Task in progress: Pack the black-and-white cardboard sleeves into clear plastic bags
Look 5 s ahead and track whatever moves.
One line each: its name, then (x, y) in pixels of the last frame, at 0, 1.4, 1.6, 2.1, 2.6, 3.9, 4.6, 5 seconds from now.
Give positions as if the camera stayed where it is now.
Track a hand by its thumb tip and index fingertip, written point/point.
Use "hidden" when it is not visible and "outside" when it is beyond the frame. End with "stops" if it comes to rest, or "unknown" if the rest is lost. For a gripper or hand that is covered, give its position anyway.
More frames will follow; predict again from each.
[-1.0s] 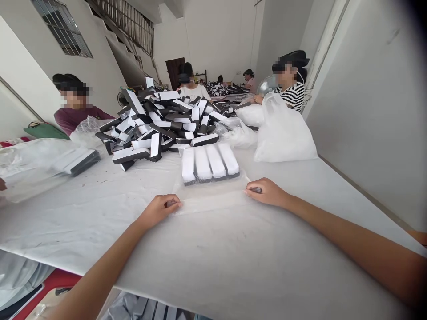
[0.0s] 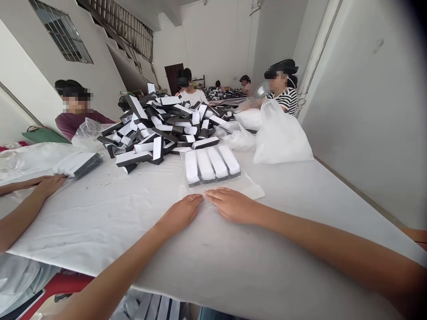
right hand: (216, 208)/(202, 199) (213, 220)/(204, 202) (214, 221)/(204, 202) (225, 214)/(212, 200) (232, 207)/(217, 197) (244, 187)/(238, 189) (243, 185)/(240, 190) (245, 182)/(241, 182)

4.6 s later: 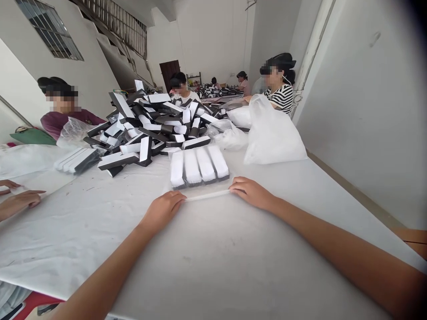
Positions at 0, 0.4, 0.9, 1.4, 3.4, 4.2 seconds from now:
left hand: (181, 200)/(186, 202) (176, 197)/(175, 200) (196, 210)/(204, 197) (178, 202)/(184, 201) (153, 232)/(155, 218) (214, 137)/(212, 128)
right hand: (232, 189)/(229, 195) (234, 186)/(230, 186) (219, 199)/(209, 195) (236, 197)/(226, 192) (244, 181)/(240, 186) (244, 178)/(240, 184)

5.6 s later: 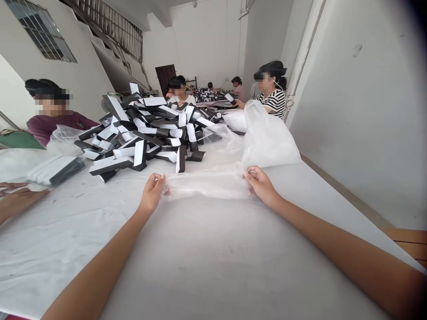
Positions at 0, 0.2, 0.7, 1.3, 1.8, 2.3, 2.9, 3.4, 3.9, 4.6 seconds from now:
clear plastic bag: (207, 182) (206, 183) (210, 183) (188, 169) (207, 180) (208, 175) (205, 175) (205, 171) (205, 180) (207, 181)
left hand: (165, 176)/(162, 184) (158, 174)/(160, 175) (172, 182)/(168, 190) (152, 182)/(160, 181) (204, 201)/(214, 201) (172, 188)/(172, 173) (180, 202)/(195, 196) (172, 198)/(184, 184) (191, 203)/(197, 194) (173, 195)/(180, 185)
right hand: (244, 173)/(248, 175) (247, 170)/(252, 172) (244, 174)/(251, 172) (238, 183)/(234, 177) (224, 203)/(216, 186) (248, 176)/(243, 177) (238, 192)/(225, 180) (248, 189)/(227, 183) (242, 192)/(240, 196) (252, 195)/(244, 202)

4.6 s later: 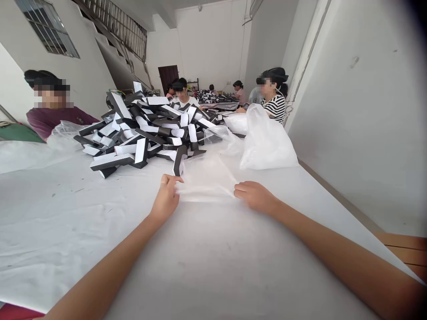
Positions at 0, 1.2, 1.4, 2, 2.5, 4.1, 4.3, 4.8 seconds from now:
clear plastic bag: (208, 180) (201, 188) (204, 190) (206, 197) (203, 204) (177, 191) (180, 193) (189, 194)
black-and-white cardboard sleeve: (179, 161) (179, 161) (179, 161) (179, 161) (179, 161) (176, 184) (191, 191) (215, 187)
left hand: (175, 192)/(181, 182) (212, 237)/(218, 224) (212, 241)/(216, 228) (215, 233)/(224, 220) (196, 200)/(191, 186) (203, 210)/(206, 212) (205, 217)/(212, 215) (202, 197)/(210, 197)
right hand: (250, 195)/(243, 201) (211, 165)/(209, 164) (212, 164)/(210, 161) (211, 158)/(202, 158) (192, 188)/(186, 181) (189, 197)/(185, 199) (207, 212)/(201, 212) (225, 206)/(216, 188)

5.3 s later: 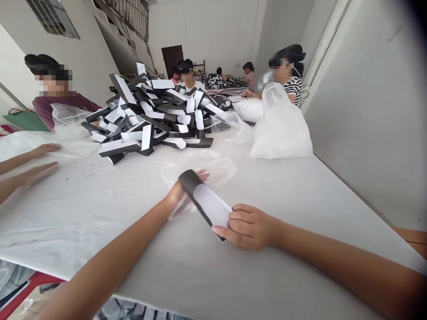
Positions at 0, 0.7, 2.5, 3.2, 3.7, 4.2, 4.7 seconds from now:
clear plastic bag: (199, 180) (200, 173) (196, 175) (196, 172) (193, 174) (189, 177) (185, 175)
black-and-white cardboard sleeve: (207, 204) (201, 172) hidden hidden (205, 154) stops
black-and-white cardboard sleeve: (199, 142) (199, 142) (194, 143) (177, 114) (201, 182) (211, 188) (212, 180)
left hand: (198, 171)/(207, 172) (219, 207)/(237, 195) (218, 207)/(222, 189) (216, 206)/(225, 206) unknown
right hand: (231, 229)/(213, 237) (211, 186)/(205, 184) (201, 147)/(203, 139) (210, 128)/(203, 132) (222, 165)/(210, 169) (223, 176)/(209, 164) (201, 224)/(199, 226)

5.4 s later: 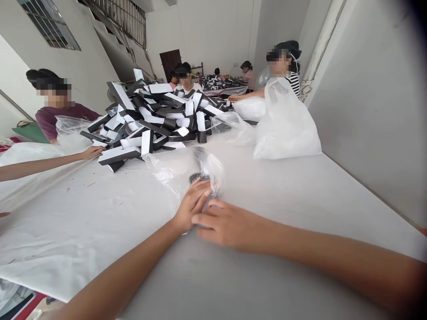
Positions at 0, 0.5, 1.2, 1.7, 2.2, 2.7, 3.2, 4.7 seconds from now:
clear plastic bag: (189, 176) (181, 176) (178, 179) (195, 172) (205, 179) (201, 187) hidden (201, 179)
black-and-white cardboard sleeve: (204, 191) (190, 188) (180, 177) (193, 172) stops
left hand: (210, 191)/(222, 191) (202, 184)/(212, 181) (207, 188)/(218, 184) (213, 201)/(219, 191) (227, 222)/(239, 212) (224, 228)/(233, 223) unknown
right hand: (211, 230)/(205, 236) (212, 204)/(208, 203) (201, 189)/(195, 186) (234, 201)/(229, 193) (238, 161)/(231, 161) (174, 154)/(172, 138) (175, 154)/(174, 144) unknown

